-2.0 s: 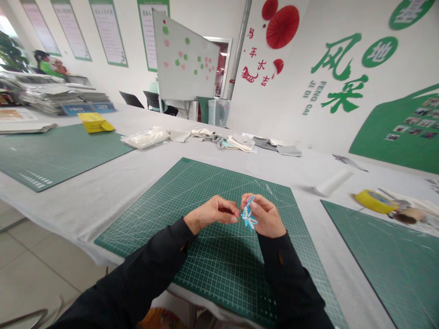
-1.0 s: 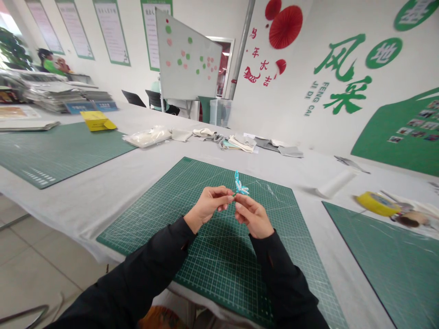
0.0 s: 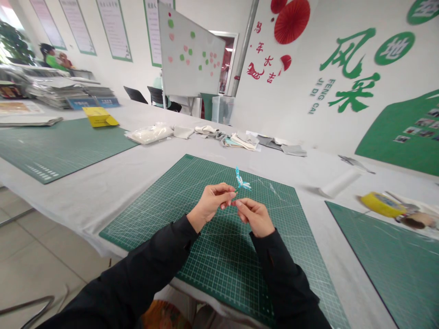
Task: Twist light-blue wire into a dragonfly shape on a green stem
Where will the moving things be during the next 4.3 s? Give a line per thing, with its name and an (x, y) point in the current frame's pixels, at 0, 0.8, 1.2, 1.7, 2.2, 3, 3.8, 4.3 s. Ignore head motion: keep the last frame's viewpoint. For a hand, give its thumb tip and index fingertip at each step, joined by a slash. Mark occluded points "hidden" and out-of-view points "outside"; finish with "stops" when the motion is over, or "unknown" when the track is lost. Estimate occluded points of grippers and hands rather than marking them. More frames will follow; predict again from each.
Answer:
light-blue wire dragonfly on green stem: (240, 184) (241, 187) (240, 184) (238, 182) (245, 189) (246, 189) stops
left hand: (237, 194)/(235, 194) (238, 195)/(236, 196) (238, 195)/(236, 194) (236, 194)/(234, 193) (241, 199)/(239, 198) (242, 199)/(240, 199) (242, 201)/(243, 206) (241, 203)/(243, 211)
right hand: (237, 202)/(233, 206) (240, 201)/(235, 199) (243, 201)/(241, 209) (245, 197)/(244, 208) (254, 193)/(251, 197) (243, 199)/(242, 197) (248, 197)/(247, 196) (247, 201)/(246, 200)

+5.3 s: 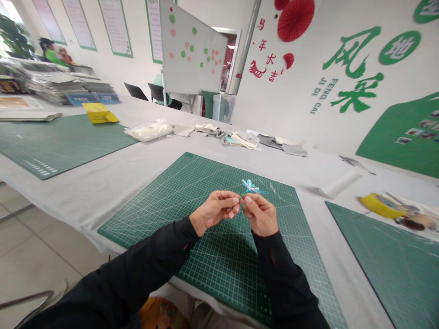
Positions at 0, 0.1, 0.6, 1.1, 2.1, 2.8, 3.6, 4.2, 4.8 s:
left hand: (240, 200)/(240, 203) (240, 199)/(240, 202) (245, 199)/(243, 202) (242, 200)/(242, 204) (241, 205)/(242, 209) (244, 201)/(242, 204) (241, 203)/(243, 212) (240, 206)/(241, 212) (240, 203)/(241, 209)

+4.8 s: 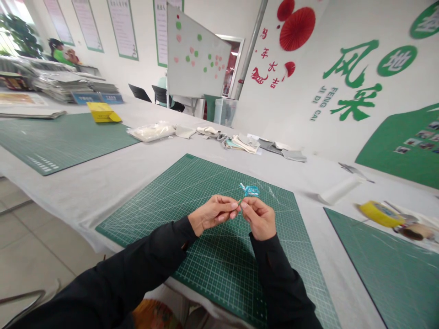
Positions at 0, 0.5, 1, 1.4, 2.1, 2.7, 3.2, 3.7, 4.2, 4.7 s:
light-blue wire dragonfly on green stem: (248, 192) (250, 194) (253, 196) (255, 203) (260, 210) (261, 209) (262, 208) (267, 216) (267, 214) (266, 211)
left hand: (239, 205)/(239, 211) (241, 206)/(240, 210) (242, 207)/(240, 211) (239, 215)/(242, 221) (244, 220)/(243, 223) (245, 220)/(248, 224) (246, 217)/(248, 226) (247, 220)/(252, 222) (247, 219)/(251, 223) (248, 221)/(251, 229)

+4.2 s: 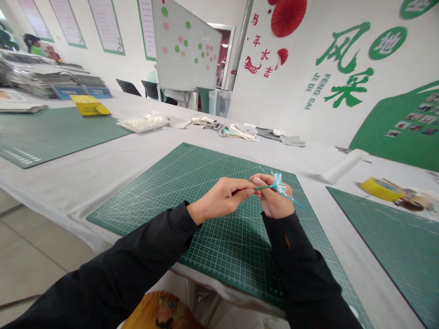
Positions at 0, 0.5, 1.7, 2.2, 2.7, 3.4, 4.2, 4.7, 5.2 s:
light-blue wire dragonfly on green stem: (276, 186) (275, 182) (271, 180) (275, 185) (279, 192) (279, 198) (271, 178) (250, 159) (246, 160)
left hand: (255, 192)/(259, 197) (256, 193)/(259, 203) (258, 191)/(260, 198) (258, 190)/(258, 204) (258, 195)/(258, 207) (259, 199)/(258, 211) (252, 184)/(255, 193) (239, 169)/(243, 174) (235, 171)/(242, 172)

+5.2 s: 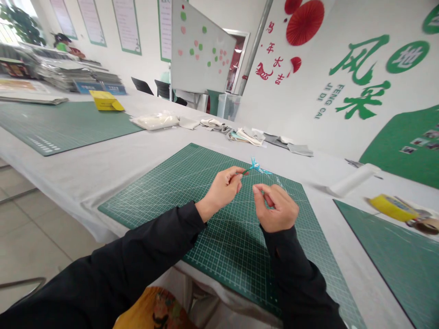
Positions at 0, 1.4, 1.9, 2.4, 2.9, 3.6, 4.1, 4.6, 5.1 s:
light-blue wire dragonfly on green stem: (254, 166) (251, 167) (245, 160) (218, 146) (251, 164) (275, 182) (279, 186) (277, 187) (283, 186)
left hand: (243, 176)/(249, 177) (244, 172)/(244, 175) (240, 167)/(240, 171) (217, 156)/(220, 158) (242, 169)/(245, 174) (263, 185)/(263, 188) (269, 190)/(269, 192) (267, 190)/(266, 191) (269, 191)/(274, 190)
right hand: (257, 190)/(253, 190) (302, 187)/(299, 192) (262, 189)/(257, 193) (315, 187)/(311, 204) (295, 192)/(296, 188) (274, 203)/(263, 198) (267, 200)/(260, 197) (268, 196)/(263, 194) (272, 192)/(269, 192)

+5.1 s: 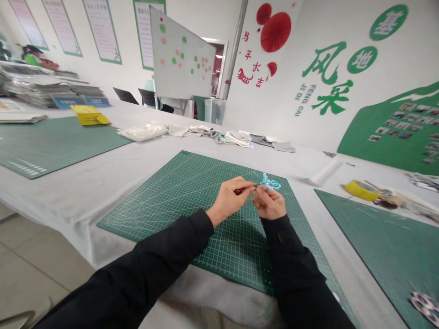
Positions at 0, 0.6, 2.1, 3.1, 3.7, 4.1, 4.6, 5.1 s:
light-blue wire dragonfly on green stem: (267, 184) (266, 180) (254, 173) (250, 173) (258, 174) (267, 176) (266, 179) (267, 180)
left hand: (255, 189)/(260, 188) (254, 190)/(261, 185) (247, 187)/(250, 181) (246, 190)/(247, 192) (253, 186)/(250, 189) (261, 188)/(257, 190) (258, 191)/(257, 194) (259, 193)/(258, 194)
right hand: (258, 190)/(256, 190) (258, 188)/(257, 188) (250, 185)/(248, 186) (250, 188)/(247, 187) (255, 185)/(250, 186) (262, 188)/(258, 187) (261, 191)/(257, 191) (261, 191)/(258, 192)

